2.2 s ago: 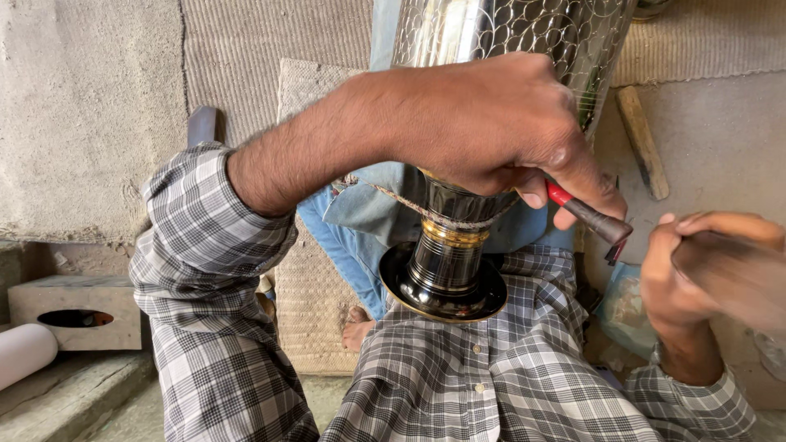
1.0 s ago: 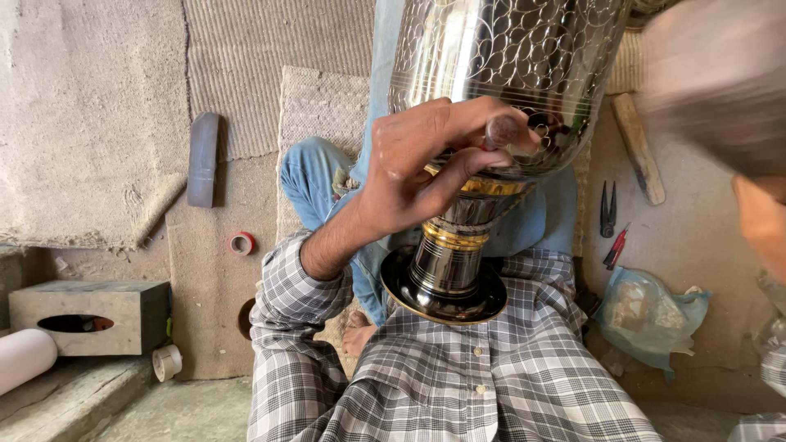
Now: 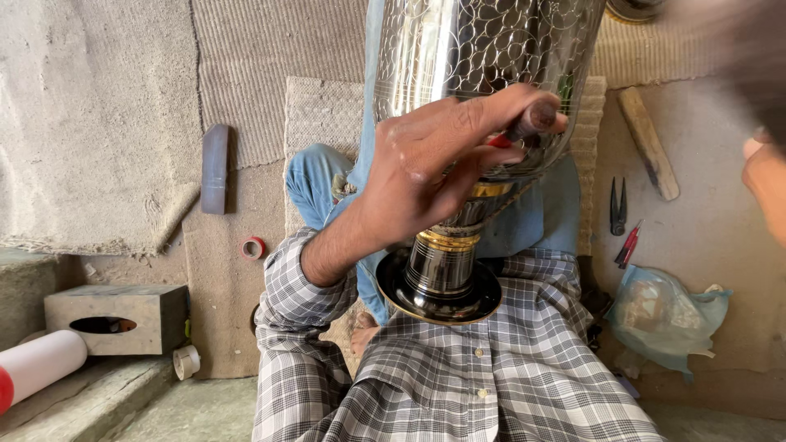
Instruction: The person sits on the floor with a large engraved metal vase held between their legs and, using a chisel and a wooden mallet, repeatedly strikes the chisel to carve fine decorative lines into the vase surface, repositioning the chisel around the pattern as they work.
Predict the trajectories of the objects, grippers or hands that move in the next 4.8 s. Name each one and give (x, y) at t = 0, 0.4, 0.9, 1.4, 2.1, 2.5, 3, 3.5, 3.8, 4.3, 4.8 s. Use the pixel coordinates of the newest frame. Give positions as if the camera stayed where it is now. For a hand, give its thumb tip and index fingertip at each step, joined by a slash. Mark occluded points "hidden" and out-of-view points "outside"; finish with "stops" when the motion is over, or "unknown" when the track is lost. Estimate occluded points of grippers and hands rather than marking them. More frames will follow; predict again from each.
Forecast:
metal chisel with red band: (522, 126) hidden hidden hidden (556, 159) (577, 206) (542, 149) (476, 147) hidden hidden hidden
dark wooden mallet stick: (749, 68) (601, 129) (557, 167) (570, 110) (735, 234) (724, 242) (705, 217) (690, 118) (574, 174) (551, 198) (604, 165)
left hand: (505, 152)/(526, 104) (463, 167)/(467, 144) (460, 189)/(415, 154) (461, 168)/(423, 133) (526, 169)/(578, 135) (533, 190)/(607, 180) (530, 157)/(565, 125) (458, 162)/(474, 130) (450, 202)/(453, 164) (448, 194)/(444, 167) (456, 170)/(457, 151)
right hand: (704, 166)/(680, 132) (688, 152)/(680, 128) (642, 153)/(653, 139) (662, 134)/(681, 135) (724, 195)/(737, 221) (640, 212)/(665, 220) (633, 221)/(713, 194) (699, 198)/(675, 143) (696, 193)/(611, 171) (670, 201)/(624, 144) (736, 212)/(677, 157)

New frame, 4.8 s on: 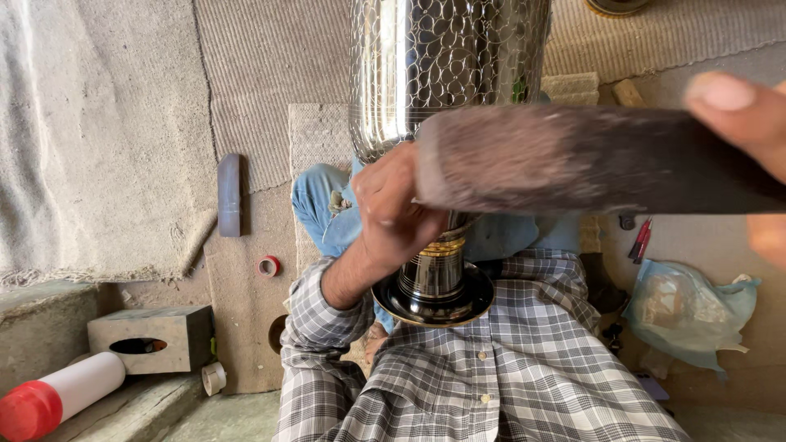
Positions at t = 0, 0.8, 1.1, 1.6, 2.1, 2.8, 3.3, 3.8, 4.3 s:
metal chisel with red band: hidden (490, 160) (502, 171) (506, 172) (508, 71) (563, 136) (533, 95) (560, 134) (561, 172)
dark wooden mallet stick: (602, 160) (718, 164) (628, 185) (657, 211) (642, 259) (716, 204) (662, 107) (695, 152) (712, 196)
left hand: (446, 178)/(443, 159) (478, 179)/(489, 132) (476, 182)/(506, 164) (475, 169)/(512, 160) (509, 110)/(519, 32) (532, 168)/(606, 100) (519, 138)/(541, 50) (524, 159)/(593, 100) (523, 183)/(597, 156)
right hand: (745, 196)/(674, 146) (701, 205)/(726, 171) (700, 216)/(710, 173) (644, 213)/(698, 191) (505, 243)/(571, 189) (637, 211)/(750, 172) (678, 172)/(694, 165) (638, 202)/(704, 145) (627, 220)/(665, 199)

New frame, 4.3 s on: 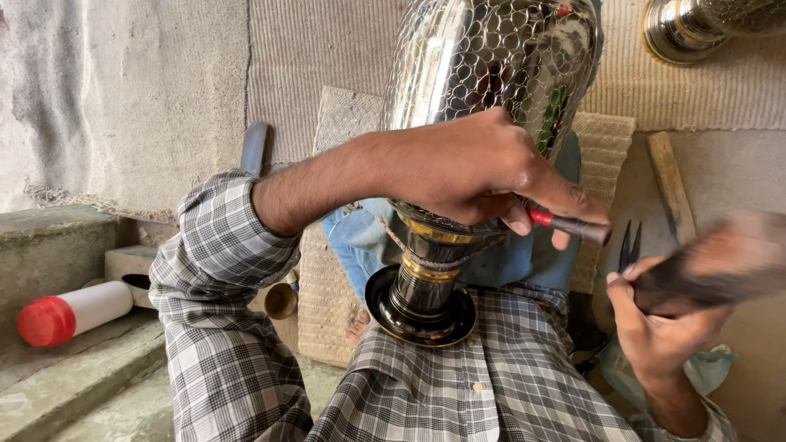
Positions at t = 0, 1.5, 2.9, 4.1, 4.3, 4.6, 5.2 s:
metal chisel with red band: (566, 225) (551, 162) (525, 154) (569, 228) (566, 249) (553, 263) (552, 159)
dark wooden mallet stick: (712, 270) (741, 173) (730, 93) (719, 275) (708, 312) (632, 301) (740, 260)
left hand: (528, 224)/(603, 220) (529, 181)/(581, 135) (520, 181)/(533, 120) (534, 229)/(608, 215) (526, 249)/(602, 248) (529, 251)/(589, 277) (524, 187)/(567, 130)
right hand: (625, 271)/(666, 261) (669, 231)/(696, 207) (638, 134)/(647, 121) (643, 269)/(727, 245) (619, 279)/(644, 274) (612, 274)/(648, 276) (703, 244)/(726, 251)

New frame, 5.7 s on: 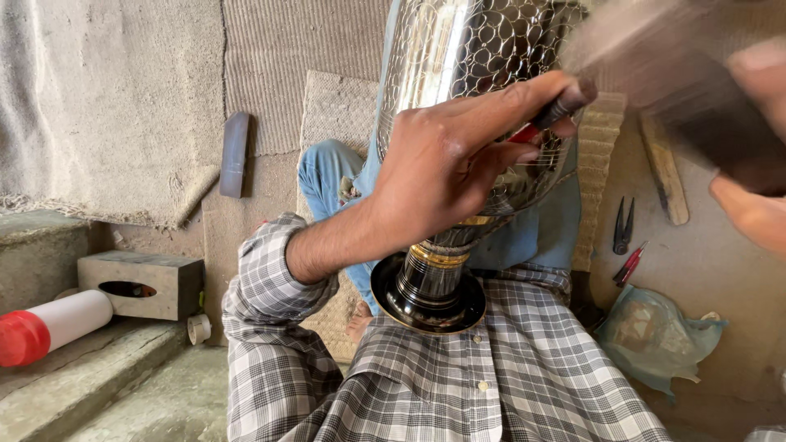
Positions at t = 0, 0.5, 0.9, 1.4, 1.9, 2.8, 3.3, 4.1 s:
metal chisel with red band: (549, 115) (493, 113) (465, 131) (459, 133) (486, 144) (558, 161) (566, 213) (592, 236)
dark wooden mallet stick: (694, 92) (663, 83) (637, 75) (604, 65) (636, 88) (762, 157) (652, 239) (680, 360)
left hand: (526, 148)/(561, 73) (496, 137)/(500, 81) (482, 147)/(468, 98) (481, 151)/(456, 123) (496, 150)/(485, 113) (531, 183)/(575, 136) (538, 223)/(610, 198) (565, 219)/(611, 226)
right hand: (688, 148)/(699, 130) (683, 113)/(692, 92) (613, 77)/(618, 54) (601, 72)/(603, 47) (609, 81)/(613, 57) (708, 206)/(723, 189) (629, 244)/(647, 254) (591, 259)/(673, 291)

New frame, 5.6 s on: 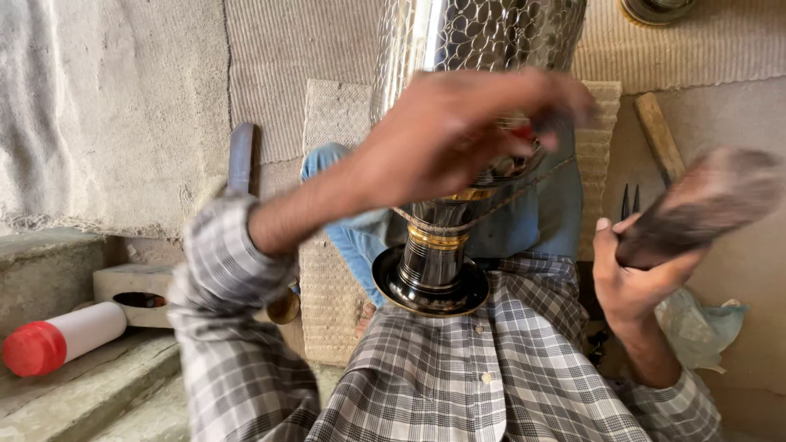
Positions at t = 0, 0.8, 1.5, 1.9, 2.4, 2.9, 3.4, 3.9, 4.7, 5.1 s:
metal chisel with red band: (540, 133) (532, 143) (526, 152) (541, 180) (543, 220) (559, 204) (560, 184) (454, 142) (488, 159) (551, 193)
dark wooden mallet stick: (700, 209) (579, 115) (745, 146) (716, 198) (607, 239) (629, 231) (645, 203) (617, 146) (626, 150) (643, 206)
left hand: (532, 134)/(573, 109) (458, 147)/(437, 122) (508, 172)/(542, 124) (502, 174)/(552, 158) (522, 215)/(581, 213) (524, 211)/(599, 196) (521, 178)/(592, 162) (470, 149)/(453, 118) (485, 162)/(503, 131) (518, 196)/(576, 172)
right hand: (608, 226)/(699, 219) (675, 143)/(652, 107) (686, 205)/(693, 187) (659, 228)/(682, 210) (585, 247)/(616, 238) (615, 231)/(645, 228) (624, 222)/(668, 222) (664, 184)/(690, 150) (699, 200)/(680, 155) (623, 222)/(674, 206)

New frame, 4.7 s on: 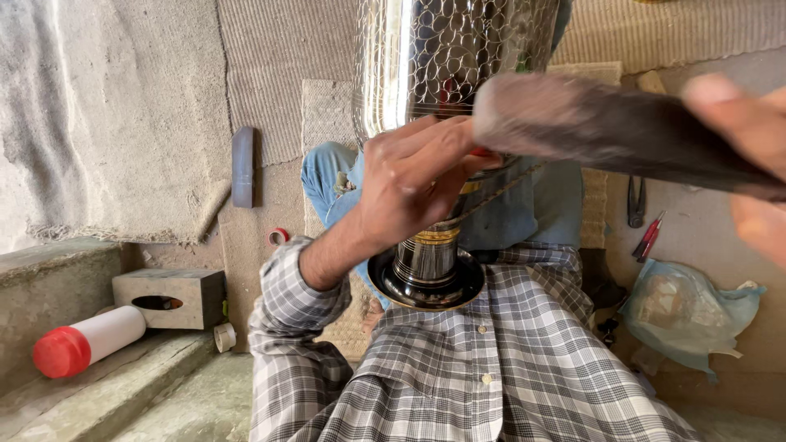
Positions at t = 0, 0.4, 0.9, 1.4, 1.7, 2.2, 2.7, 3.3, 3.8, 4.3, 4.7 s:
metal chisel with red band: (480, 151) (545, 183) (541, 207) (555, 191) (551, 190) (525, 152) (463, 135) (541, 162) (548, 200) (554, 199) (549, 206)
dark wooden mallet stick: (626, 133) (646, 190) (702, 255) (674, 252) (687, 233) (621, 153) (707, 108) (673, 177) (685, 224) (612, 224) (670, 252)
left hand: (478, 154)/(492, 122) (512, 187)/(568, 160) (510, 205)/(571, 196) (519, 196)/(588, 190) (518, 198)/(583, 184) (508, 168)/(542, 123) (469, 150)/(463, 123) (515, 175)/(564, 141) (517, 207)/(580, 192) (526, 200)/(581, 186) (519, 209)/(575, 213)
right hand: (705, 181)/(681, 136) (627, 207)/(678, 188) (598, 220)/(629, 208) (598, 231)/(703, 230) (593, 209)/(624, 200) (644, 198)/(678, 158) (687, 164)/(687, 125) (648, 207)/(701, 160) (592, 233)/(671, 214) (568, 242)/(629, 218) (570, 240)/(630, 231)

